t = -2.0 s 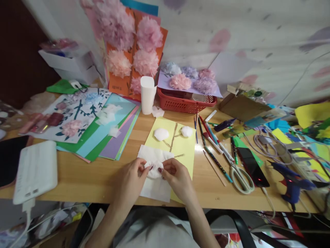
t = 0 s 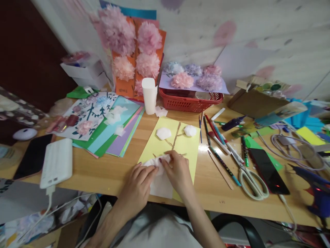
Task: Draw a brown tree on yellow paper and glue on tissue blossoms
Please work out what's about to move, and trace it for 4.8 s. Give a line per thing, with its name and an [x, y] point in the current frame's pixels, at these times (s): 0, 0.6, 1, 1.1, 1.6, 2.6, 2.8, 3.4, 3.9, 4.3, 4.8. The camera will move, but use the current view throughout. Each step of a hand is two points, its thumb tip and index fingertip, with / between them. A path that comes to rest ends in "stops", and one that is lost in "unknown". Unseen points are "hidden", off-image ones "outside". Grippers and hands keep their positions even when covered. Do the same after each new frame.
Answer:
white tissue sheet: [159, 176] [152, 179] [148, 177] [147, 178] [155, 168] [145, 179] [147, 179] [152, 177] [150, 173] [155, 173] [150, 170]
left hand: [146, 182]/[159, 170] [145, 180]/[158, 173] [135, 168]/[136, 168] [136, 167]/[138, 168] [151, 174]/[156, 171] [139, 166]/[144, 163] [147, 162]/[150, 163] [146, 179]/[158, 173] [145, 168]/[147, 166] [146, 178]/[158, 175] [142, 174]/[144, 166]
right hand: [162, 159]/[165, 153] [154, 173]/[153, 157] [152, 191]/[148, 172] [153, 190]/[148, 174] [156, 190]/[147, 178] [155, 190]/[152, 176] [152, 192]/[151, 180] [159, 193]/[152, 181] [155, 195]/[150, 179] [161, 194]/[152, 183] [159, 190]/[152, 178]

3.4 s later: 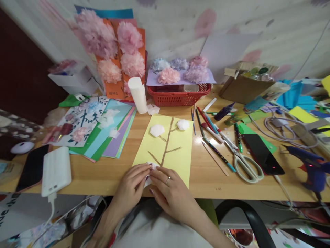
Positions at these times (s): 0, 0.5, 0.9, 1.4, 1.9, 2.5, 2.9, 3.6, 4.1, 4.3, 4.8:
white tissue sheet: [150, 174] [148, 171] [153, 170] [148, 168] [153, 166] [152, 167] [152, 163] [160, 157] [165, 161] [163, 159] [164, 164]
left hand: [143, 176]/[154, 169] [140, 166]/[143, 164] [143, 175]/[154, 171] [139, 172]/[140, 164] [146, 167]/[149, 167] [152, 176]/[155, 166] [144, 158]/[150, 164] [161, 156]/[162, 158] [164, 162]/[164, 153] [163, 157]/[161, 153] [165, 160]/[161, 159]
right hand: [155, 188]/[148, 178] [152, 190]/[147, 176] [157, 189]/[148, 180] [156, 185]/[148, 175] [154, 184]/[150, 178] [168, 177]/[158, 171] [153, 166]/[153, 161] [163, 163]/[166, 161] [167, 164]/[176, 163] [166, 165]/[175, 162] [166, 166]/[175, 165]

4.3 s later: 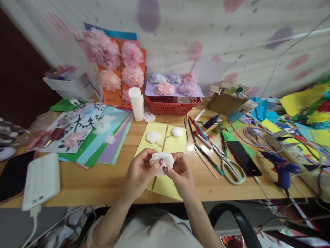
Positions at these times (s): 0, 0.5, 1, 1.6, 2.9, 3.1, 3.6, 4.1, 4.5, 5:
white tissue sheet: [161, 163] [162, 167] [161, 161] [166, 166] [165, 180] [165, 182] [165, 184] stops
blue hot glue gun: [282, 169] [282, 169] [282, 169] [282, 169] outside [262, 159] [194, 152] [193, 152] [194, 152] [196, 151]
left hand: [162, 160]/[159, 157] [164, 163]/[160, 162] [162, 158]/[155, 161] [165, 165]/[158, 162] [167, 179]/[162, 176] [166, 181]/[164, 179] [163, 184]/[165, 184] stops
right hand: [165, 167]/[173, 165] [165, 168]/[172, 168] [168, 167]/[169, 163] [172, 165]/[176, 162] [316, 156]/[307, 159] [245, 153]/[240, 160] [186, 154]/[187, 156] [185, 155]/[192, 162] stops

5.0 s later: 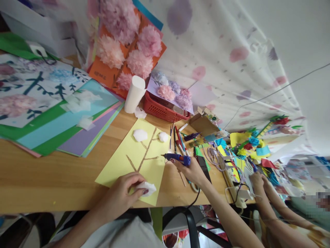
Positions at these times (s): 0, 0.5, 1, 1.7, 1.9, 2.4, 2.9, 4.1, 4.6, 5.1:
blue hot glue gun: [179, 160] [179, 161] [178, 161] [178, 159] [176, 158] [178, 159] [177, 163] [185, 164] stops
left hand: [145, 189]/[144, 190] [143, 189]/[145, 191] [143, 189]/[145, 190] [143, 189]/[145, 190] [143, 190]/[145, 189] [145, 184]/[144, 185] [146, 181]/[145, 182] [147, 185]/[144, 184] [147, 186]/[145, 187] [148, 186]/[145, 188]

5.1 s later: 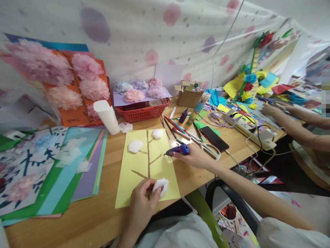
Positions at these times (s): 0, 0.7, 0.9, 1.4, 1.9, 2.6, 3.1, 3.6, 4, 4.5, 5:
right hand: [171, 153]/[175, 157] [172, 154]/[175, 159] [172, 156]/[172, 157] [174, 155]/[176, 158] [172, 154]/[172, 154] [173, 152]/[171, 153] [172, 150]/[171, 151] [169, 148]/[176, 154] [168, 148]/[176, 154] [167, 150]/[176, 157] [166, 152]/[177, 158]

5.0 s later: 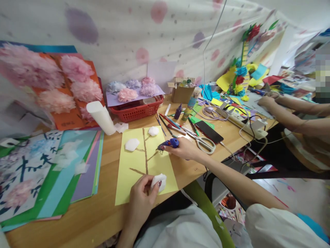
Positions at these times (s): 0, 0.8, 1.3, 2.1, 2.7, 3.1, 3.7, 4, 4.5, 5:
blue hot glue gun: [171, 143] [175, 146] [178, 145] [180, 142] [178, 143] [178, 143] [174, 143] [173, 142] [176, 141] [177, 143]
right hand: [162, 147]/[173, 152] [165, 149]/[173, 154] [169, 149]/[171, 152] [172, 143]/[174, 149] [171, 145]/[172, 149] [172, 145]/[179, 154] [167, 143]/[173, 150] [166, 142]/[174, 151] [170, 142]/[176, 151] [171, 144]/[178, 153]

